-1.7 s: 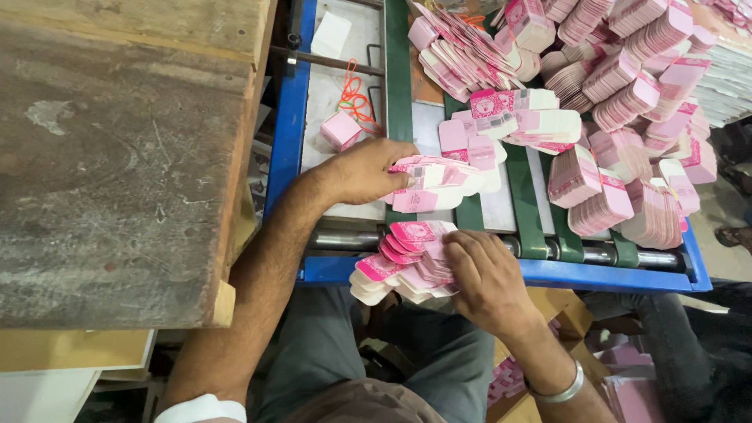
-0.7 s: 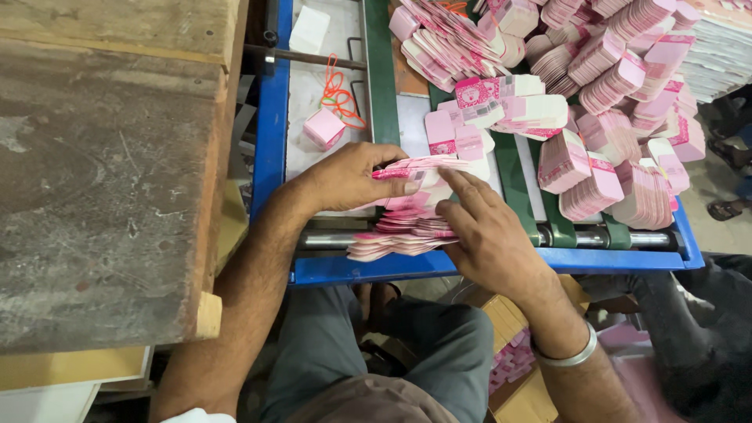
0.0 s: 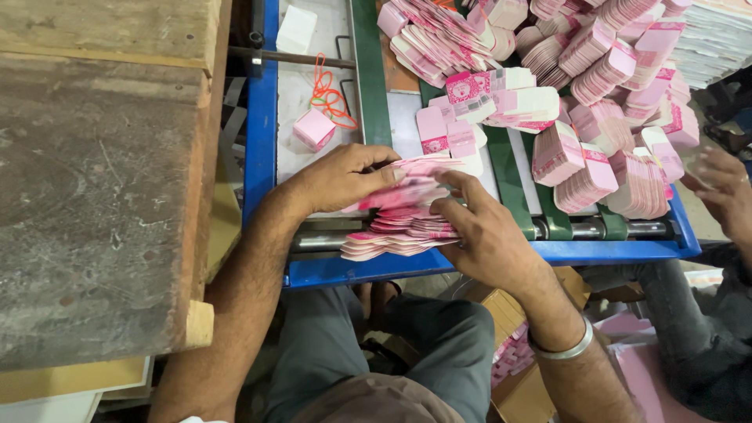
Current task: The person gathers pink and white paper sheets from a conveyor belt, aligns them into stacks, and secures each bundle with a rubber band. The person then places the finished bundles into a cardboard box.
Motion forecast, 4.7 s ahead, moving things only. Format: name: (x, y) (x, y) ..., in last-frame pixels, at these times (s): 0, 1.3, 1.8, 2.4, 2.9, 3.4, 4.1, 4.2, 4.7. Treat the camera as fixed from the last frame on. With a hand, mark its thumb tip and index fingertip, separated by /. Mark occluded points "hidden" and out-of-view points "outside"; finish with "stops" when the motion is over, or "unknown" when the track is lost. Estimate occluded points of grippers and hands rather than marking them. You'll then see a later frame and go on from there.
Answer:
stack of pink and white paper sheets: (397, 231) (431, 167) (441, 165) (381, 220) (377, 198) (393, 200) (398, 205) (397, 200) (409, 208)
small bunch of pink and white paper sheets: (409, 183) (360, 94) (354, 105) (392, 175) hidden hidden hidden hidden hidden
left hand: (398, 173)/(396, 169) (355, 119)/(351, 96) (346, 119)/(346, 93) (380, 191)/(386, 178) (389, 218)/(382, 181) (367, 233)/(357, 183) (372, 231)/(365, 186) (371, 230)/(362, 167) (384, 236)/(385, 199)
right hand: (443, 245)/(435, 208) (453, 203)/(457, 177) (467, 188)/(473, 167) (421, 236)/(414, 193) (407, 223)/(410, 170) (421, 228)/(423, 165) (419, 235)/(426, 181) (421, 235)/(428, 183) (459, 224)/(451, 163)

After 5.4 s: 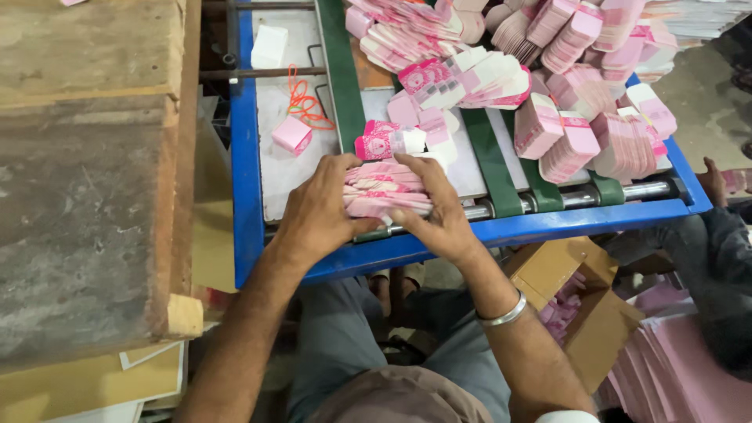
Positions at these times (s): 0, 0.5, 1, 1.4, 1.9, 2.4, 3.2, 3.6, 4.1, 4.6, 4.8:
stack of pink and white paper sheets: (385, 190) (377, 198) (372, 197) (373, 197) (373, 194) (387, 192) (394, 200) (392, 217) (400, 221) stops
paper carton blank with magenta flap: (390, 143) (390, 143) (390, 143) (390, 143) (390, 143) (390, 143) (390, 143) (390, 143) (390, 143) (394, 141) (398, 157)
left hand: (377, 224)/(354, 156) (364, 227)/(344, 165) (357, 246)/(318, 163) (357, 234)/(337, 163) (366, 241)/(322, 166) (384, 234)/(344, 157) (390, 235)/(362, 170) (388, 242)/(372, 187) (388, 243)/(376, 200) stops
right hand: (396, 211)/(401, 156) (398, 213)/(398, 167) (399, 220)/(396, 164) (399, 219)/(398, 165) (397, 216)/(398, 162) (399, 218)/(400, 163) (395, 224)/(408, 181) (398, 238)/(412, 201) (425, 163)/(419, 128) (403, 154)/(394, 116) (409, 162)/(403, 138)

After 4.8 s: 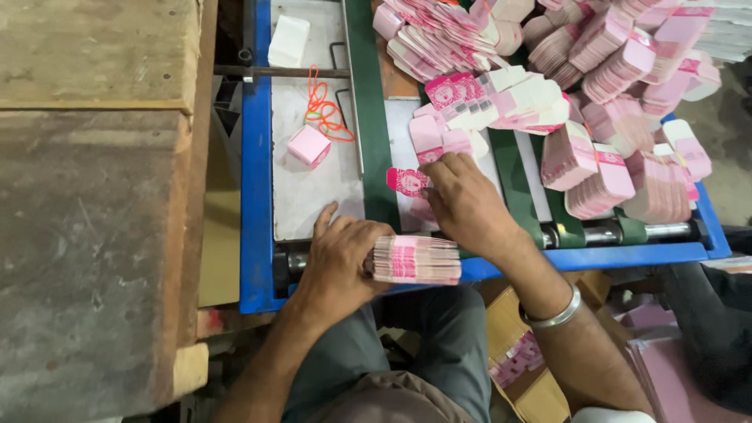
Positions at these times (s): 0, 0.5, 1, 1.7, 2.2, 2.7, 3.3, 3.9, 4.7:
stack of pink and white paper sheets: (415, 260) (410, 258) (410, 272) (396, 240) (390, 234) (392, 241) (393, 258) (406, 268) (400, 254)
paper carton blank with magenta flap: (417, 190) (482, 187) (415, 217) (388, 211) (385, 204) (403, 210) (422, 185) (413, 230) hidden
left hand: (393, 278)/(389, 236) (397, 286)/(385, 235) (403, 297)/(386, 244) (384, 275)/(377, 223) (381, 270)/(378, 210) (382, 275)/(383, 213) (384, 286)/(384, 234) (382, 282)/(387, 234) (384, 280)/(366, 190)
right hand: (428, 194)/(424, 167) (509, 183)/(521, 170) (440, 230)/(456, 224) (448, 227)/(417, 219) (444, 215)/(414, 215) (425, 230)/(410, 216) (449, 203)/(452, 170) (445, 212)/(422, 221) (404, 302)/(410, 228)

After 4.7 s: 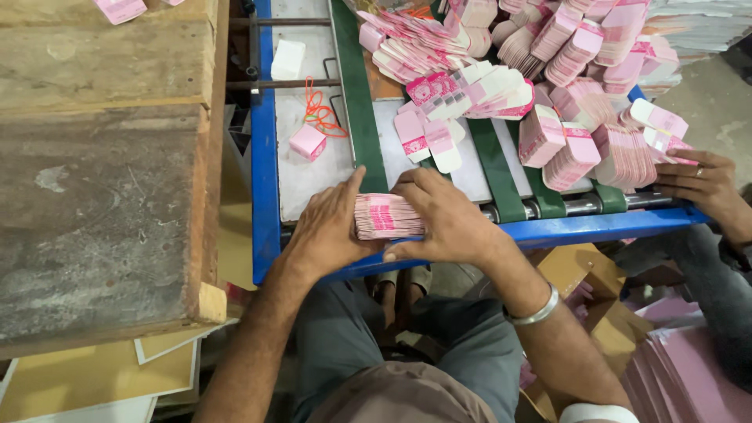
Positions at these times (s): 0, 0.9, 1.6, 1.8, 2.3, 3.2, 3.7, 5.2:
pale pink and white carton blank: (428, 137) (428, 137) (408, 149) (413, 140) (417, 120) (416, 116) (414, 115) (404, 116)
paper carton blank with magenta flap: hidden hidden hidden hidden (433, 98) (433, 98) (433, 98) (405, 103)
left hand: (379, 245)/(357, 166) (380, 233)/(372, 189) (379, 233)/(372, 188) (380, 234)/(372, 189) (381, 233)/(372, 190) stops
right hand: (393, 252)/(394, 190) (441, 182)/(447, 148) (436, 180)/(440, 171) (441, 168)/(445, 162) (442, 133)/(459, 122) (419, 135)/(461, 99) (417, 137)/(457, 90) (418, 130)/(422, 106)

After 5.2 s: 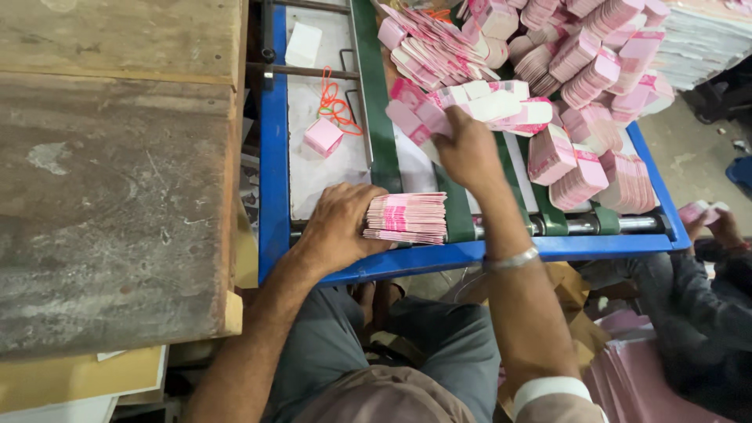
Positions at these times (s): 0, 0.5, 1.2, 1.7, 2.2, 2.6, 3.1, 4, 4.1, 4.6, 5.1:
stack of pink and white paper sheets: (405, 217) (409, 230) (430, 223) (427, 223) (424, 221) (424, 224) (427, 227) (426, 237) (425, 236) (434, 253) (425, 231)
pale pink and white carton blank: (419, 120) (429, 164) (444, 185) (444, 180) (443, 179) (437, 176) (438, 178) (460, 184) (479, 182) (443, 213) (432, 199)
paper carton blank with magenta flap: (421, 106) (425, 154) (450, 190) (501, 187) (498, 196) (451, 194) (428, 193) hidden hidden hidden hidden
left hand: (390, 245)/(386, 199) (390, 254)/(396, 205) (407, 244)/(421, 191) (406, 244)/(419, 190) (406, 244)/(418, 191) (404, 246)/(418, 193) (403, 249)/(420, 192) (402, 250)/(418, 208) (402, 250)/(418, 209) (406, 261)/(420, 224) (398, 247)/(413, 205)
right hand: (436, 136)/(442, 112) (455, 185)/(456, 163) (462, 193)/(478, 176) (532, 206)/(533, 199) (542, 226)/(539, 205) (491, 203)/(493, 193) (455, 195)/(462, 180) (484, 182)/(473, 168) (500, 184)/(487, 171) (463, 207)/(437, 204) (445, 200)/(431, 179)

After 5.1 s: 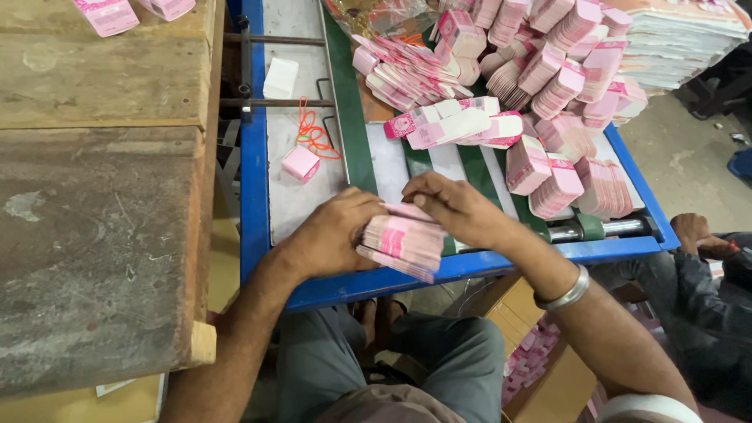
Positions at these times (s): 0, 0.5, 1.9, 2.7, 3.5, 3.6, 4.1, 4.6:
stack of pink and white paper sheets: (402, 243) (383, 194) (380, 197) (387, 198) (383, 199) (382, 197) (384, 196) (387, 202)
left hand: (378, 261)/(388, 219) (376, 228)/(368, 178) (379, 244)/(357, 170) (388, 242)/(344, 162) (379, 234)/(336, 164) (380, 233)/(337, 164) (380, 236)/(342, 164) (383, 236)/(359, 182)
right hand: (419, 211)/(405, 192) (397, 222)/(386, 162) (434, 172)/(401, 158) (437, 196)/(421, 166) (390, 227)/(420, 169) (388, 226)/(418, 170) (385, 221)/(412, 167) (387, 223)/(406, 177)

